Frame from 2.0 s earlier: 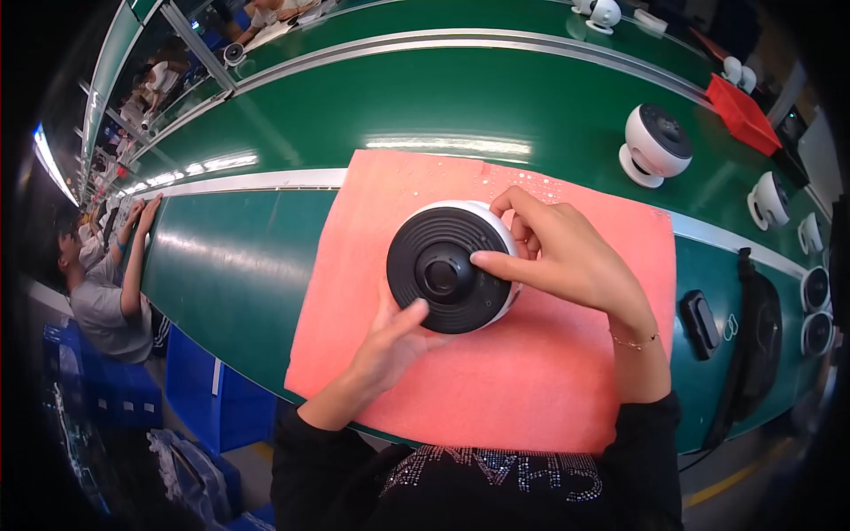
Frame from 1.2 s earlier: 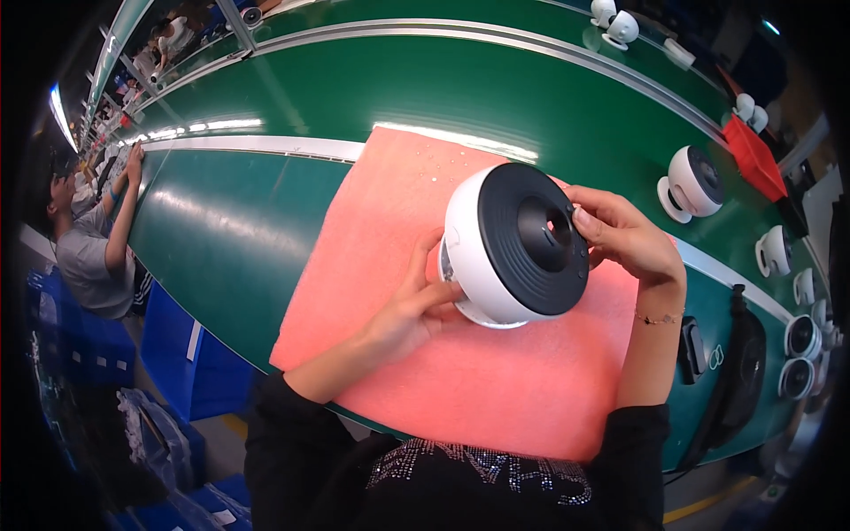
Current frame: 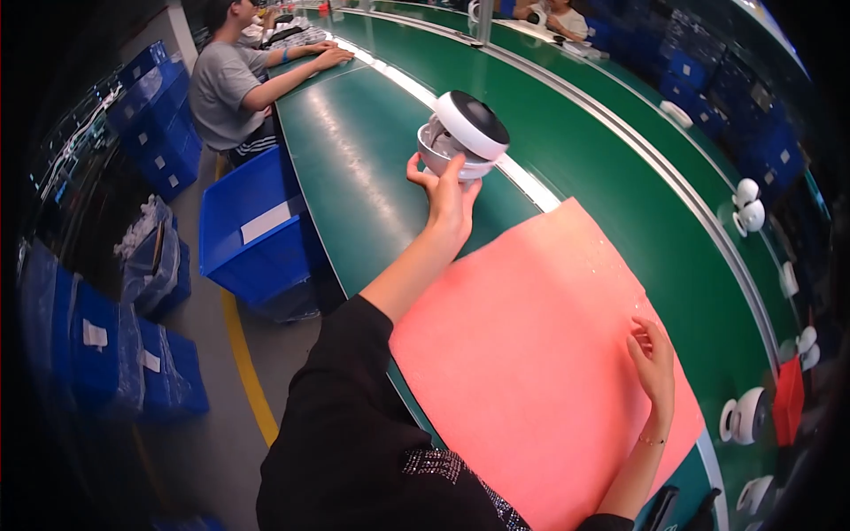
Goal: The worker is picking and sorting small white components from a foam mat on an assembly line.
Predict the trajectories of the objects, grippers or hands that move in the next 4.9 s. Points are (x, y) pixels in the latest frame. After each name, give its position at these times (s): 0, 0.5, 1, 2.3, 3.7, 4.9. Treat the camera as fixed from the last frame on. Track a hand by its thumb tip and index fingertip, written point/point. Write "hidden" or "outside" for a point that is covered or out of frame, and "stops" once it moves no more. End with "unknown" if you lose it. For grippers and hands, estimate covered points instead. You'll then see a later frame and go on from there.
white dome camera with black face: (462, 137) (409, 133) (415, 139) stops
left hand: (461, 156)/(424, 153) (440, 151)/(405, 166) (606, 416)/(631, 376) (595, 420)/(626, 404) (598, 413)/(628, 397) (597, 412)/(627, 399)
right hand: (628, 341)/(631, 321) (618, 332)/(615, 322) (655, 439)/(640, 430) (635, 518)/(620, 512) outside outside

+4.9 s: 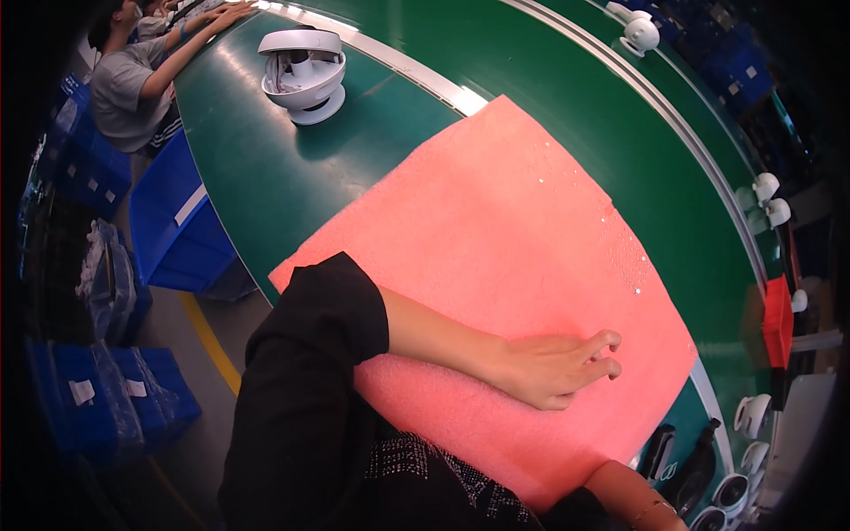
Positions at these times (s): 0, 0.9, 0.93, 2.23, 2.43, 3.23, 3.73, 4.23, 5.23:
left hand: (571, 387)/(608, 373) (561, 402)/(593, 392) (558, 405)/(590, 394) (593, 249)/(603, 273) (587, 180)/(616, 205) (584, 187)/(611, 213) (582, 186)/(615, 217) (604, 224)/(617, 234) (602, 227)/(616, 236)
right hand: outside (735, 491)/(722, 481) (747, 419)/(738, 418) (600, 308)/(604, 327) (627, 257)/(604, 284) (551, 290)/(570, 285) (573, 275)/(582, 276) (659, 254)/(658, 254) (650, 254)/(653, 257)

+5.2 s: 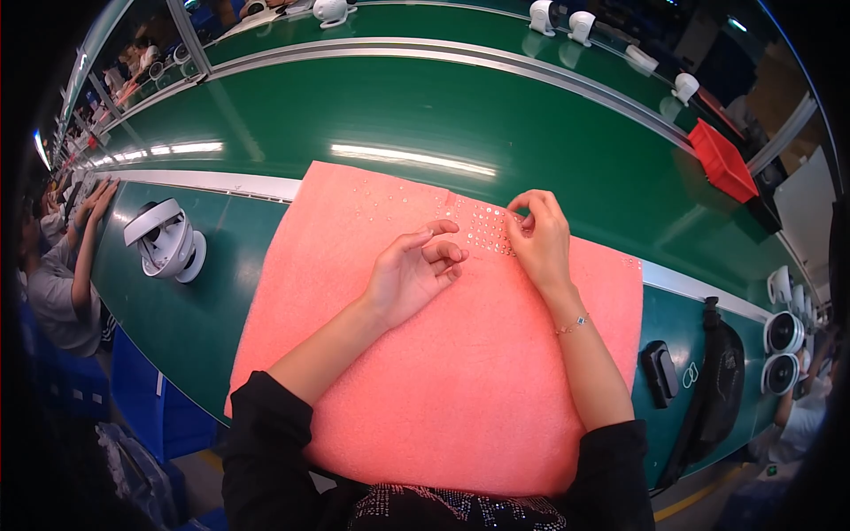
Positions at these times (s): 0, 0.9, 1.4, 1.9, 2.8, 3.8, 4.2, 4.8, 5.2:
right hand: (510, 215)/(516, 215) (515, 227)/(513, 224) (512, 230)/(505, 223) (508, 230)/(501, 220) stops

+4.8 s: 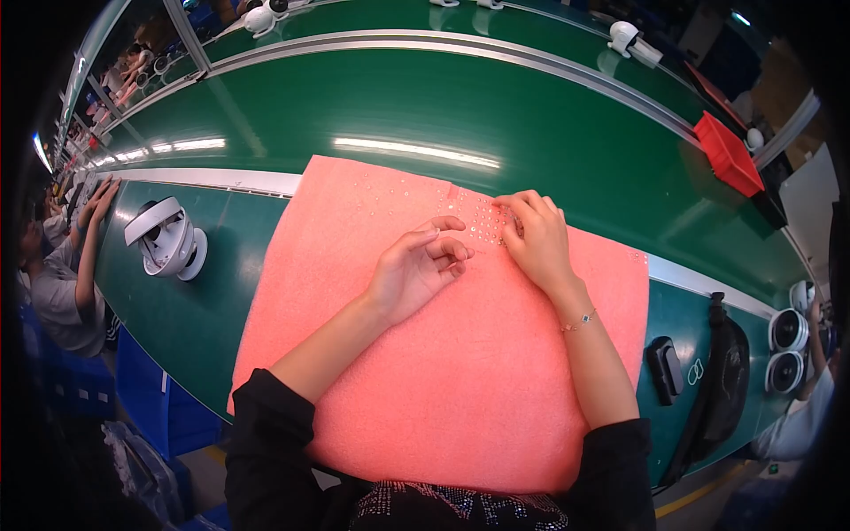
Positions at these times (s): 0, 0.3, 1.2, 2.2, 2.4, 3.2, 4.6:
right hand: (509, 223)/(502, 208) (509, 223)/(499, 209) (513, 223)/(496, 205) (506, 225)/(500, 215) (504, 227)/(499, 213) (521, 216)/(505, 198) (519, 219)/(514, 220)

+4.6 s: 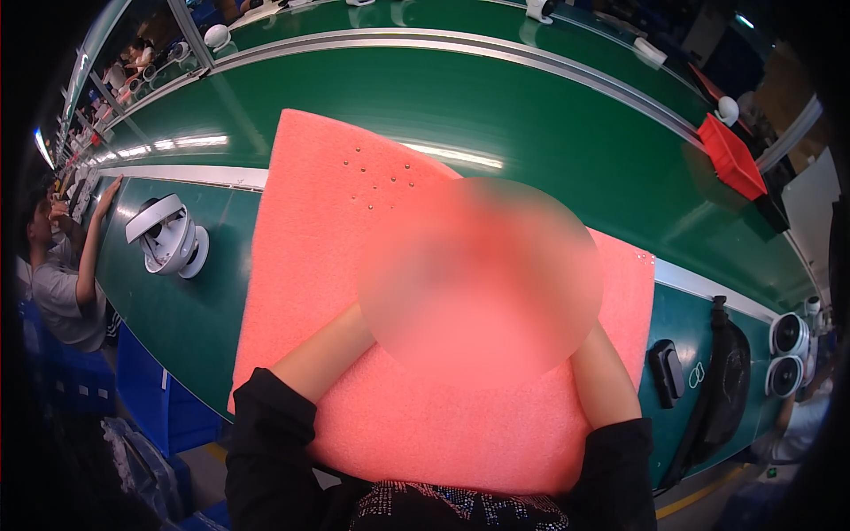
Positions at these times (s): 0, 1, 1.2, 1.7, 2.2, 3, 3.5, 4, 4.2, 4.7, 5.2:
pink foam mat: (442, 321) (443, 321) (443, 322) (439, 322) (414, 309) (419, 306) (420, 306) (422, 305) (422, 305) (421, 305) (439, 320)
left hand: (438, 233)/(465, 229) (449, 247)/(481, 219) (449, 247)/(481, 219) (450, 247)/(480, 218) (468, 245)/(498, 224) (476, 243)/(506, 229) (476, 242)/(504, 230) (475, 242)/(507, 230) (476, 242)/(504, 232) (476, 243)/(504, 234) (459, 251)/(489, 239)
right hand: (523, 219)/(518, 220) (521, 219)/(517, 222) (518, 220)/(516, 219) (504, 223)/(510, 216) (520, 222)/(522, 215) (532, 223)/(529, 214) unknown

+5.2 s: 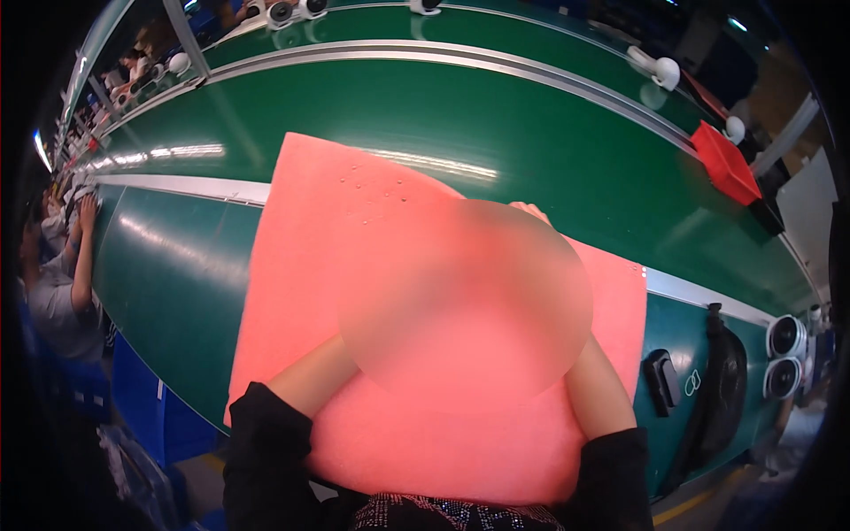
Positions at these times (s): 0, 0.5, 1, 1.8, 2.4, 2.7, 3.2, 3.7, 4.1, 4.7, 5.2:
right hand: (505, 241)/(506, 228) (510, 242)/(508, 227) (479, 259)/(480, 209) (468, 255)/(479, 215) (460, 253)/(474, 213) (459, 252)/(472, 211) (465, 249)/(477, 209) (498, 248)/(496, 206) (501, 248)/(494, 207) unknown

